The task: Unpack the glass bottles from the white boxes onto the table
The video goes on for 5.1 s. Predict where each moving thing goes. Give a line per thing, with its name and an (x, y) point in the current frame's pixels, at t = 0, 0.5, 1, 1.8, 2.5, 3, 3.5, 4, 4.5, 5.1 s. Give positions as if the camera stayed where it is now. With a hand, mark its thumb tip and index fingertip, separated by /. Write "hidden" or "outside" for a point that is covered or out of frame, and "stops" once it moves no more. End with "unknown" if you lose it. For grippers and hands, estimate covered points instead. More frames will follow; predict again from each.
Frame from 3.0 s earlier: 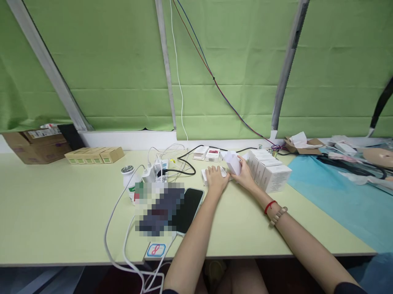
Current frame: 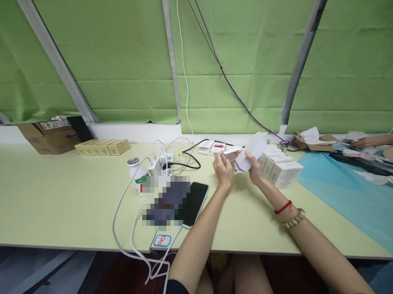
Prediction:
white printed product box: (228, 158) (230, 157) (232, 158) (228, 166) (227, 164) (238, 171) (238, 172) (240, 172) (237, 172) (236, 172)
white cardboard box insert: hidden (256, 153) (253, 153) (248, 155) (250, 154) (246, 145) (253, 147) (250, 149) (238, 146) (237, 149)
left hand: (224, 161)/(225, 151) (227, 160)/(228, 155) (235, 164)/(235, 154) (243, 171)/(237, 152) (232, 170)/(240, 150) (239, 158)/(231, 143) (242, 159)/(238, 145) (242, 160)/(236, 146) (227, 154)/(225, 144) (230, 155)/(227, 143)

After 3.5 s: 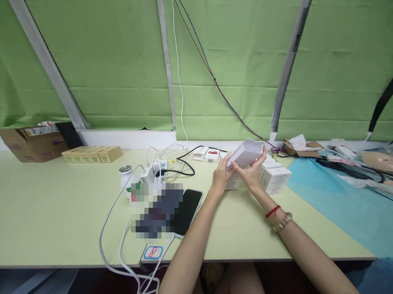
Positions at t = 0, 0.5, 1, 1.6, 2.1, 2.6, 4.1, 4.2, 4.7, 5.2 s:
white printed product box: (232, 179) (234, 179) (230, 179) (229, 179) (229, 177) (225, 176) (234, 171) (234, 171) (234, 172) (220, 169)
white cardboard box insert: (245, 154) (243, 156) (231, 154) (230, 156) (228, 161) (225, 164) hidden hidden hidden hidden
left hand: (236, 166)/(231, 152) (235, 167)/(230, 153) (221, 161)/(218, 151) (223, 162)/(221, 150) (221, 162)/(221, 154) (217, 160)/(217, 164) (227, 161)/(229, 156) (227, 161)/(228, 156) (226, 161)/(228, 160) (209, 163)/(217, 161)
right hand: (234, 162)/(264, 144) (231, 163)/(255, 146) (229, 165)/(246, 147) (230, 166)/(237, 151) (233, 165)/(236, 156) (227, 169)/(227, 163) (235, 161)/(238, 157) (235, 162)/(238, 157) (234, 162)/(238, 159) (223, 171)/(221, 159)

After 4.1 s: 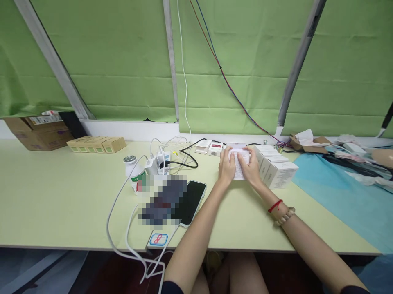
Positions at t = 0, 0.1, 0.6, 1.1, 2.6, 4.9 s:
white printed product box: (238, 164) (238, 164) (238, 165) (224, 161) (226, 165) (218, 173)
left hand: (231, 154)/(233, 148) (231, 154)/(233, 149) (230, 154)/(232, 152) (213, 155)/(221, 153) (218, 156)/(217, 157) (218, 153)/(221, 166)
right hand: (240, 154)/(243, 150) (240, 154)/(243, 150) (239, 155)/(243, 152) (228, 164)/(226, 152) (230, 162)/(232, 151) unknown

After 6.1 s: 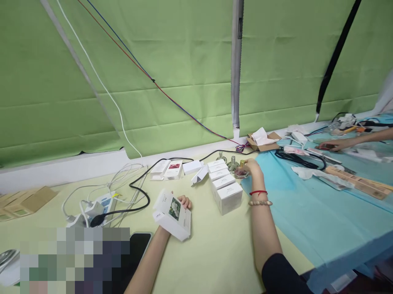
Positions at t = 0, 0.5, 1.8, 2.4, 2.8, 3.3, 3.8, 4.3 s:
white printed product box: (173, 216) (175, 218) (178, 211) (187, 200) (189, 205) (187, 203) (185, 203) (187, 201)
glass bottle with silver cap: (241, 171) (234, 167) (235, 165) (218, 158) (170, 197) (169, 196) (170, 196) (175, 196)
left hand: (175, 190)/(179, 205) (176, 193)/(180, 208) (166, 189)/(176, 200) (166, 190)/(178, 197) (177, 193)/(175, 185) (169, 197)/(170, 188) (178, 198)/(166, 188) (188, 194)/(180, 186)
right hand: (237, 170)/(239, 165) (235, 158)/(235, 156) (233, 167)/(231, 160) (221, 157)/(226, 139) (175, 200)/(169, 194) (176, 195)/(172, 190) (180, 196)/(178, 189) (183, 194)/(182, 188)

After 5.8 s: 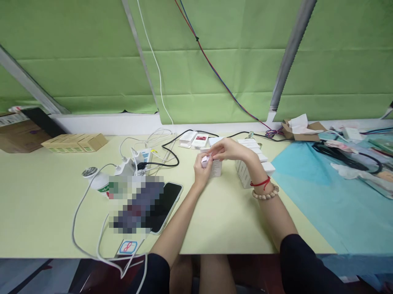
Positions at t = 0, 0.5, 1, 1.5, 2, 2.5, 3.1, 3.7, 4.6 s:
white printed product box: (213, 166) (212, 166) (212, 165) (213, 164) (213, 165) (214, 165) (216, 167) (240, 196) (266, 186)
left hand: (209, 156)/(208, 156) (205, 156)/(207, 158) (211, 160)/(201, 153) (215, 161)/(208, 157) (215, 161)/(208, 158) (215, 162)/(207, 154) (217, 179)/(214, 177) (241, 220)/(240, 212) (240, 222)/(240, 225)
right hand: (215, 158)/(207, 156) (212, 155)/(212, 159) (214, 158)/(209, 149) (213, 155)/(210, 152) (214, 157)/(211, 156) (216, 162)/(211, 159) (209, 183)/(211, 167) (255, 207)/(257, 175) (259, 195)/(263, 193)

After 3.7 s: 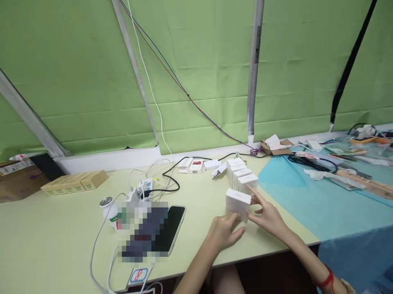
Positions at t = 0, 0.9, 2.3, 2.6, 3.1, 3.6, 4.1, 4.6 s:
white printed product box: (238, 205) (257, 194) stops
left hand: (242, 227)/(241, 221) (241, 229)/(242, 232) (226, 217)/(230, 227) (223, 213)/(227, 221) (228, 219)/(233, 228) (231, 205)/(232, 216) (233, 199)/(235, 206) (237, 201)/(237, 212)
right hand: (251, 212)/(248, 185) (255, 204)/(259, 202) (260, 210)/(260, 201) (261, 210)/(261, 201) (262, 210)/(262, 200) (264, 206)/(260, 201) (265, 208)/(264, 200) (269, 209)/(264, 200)

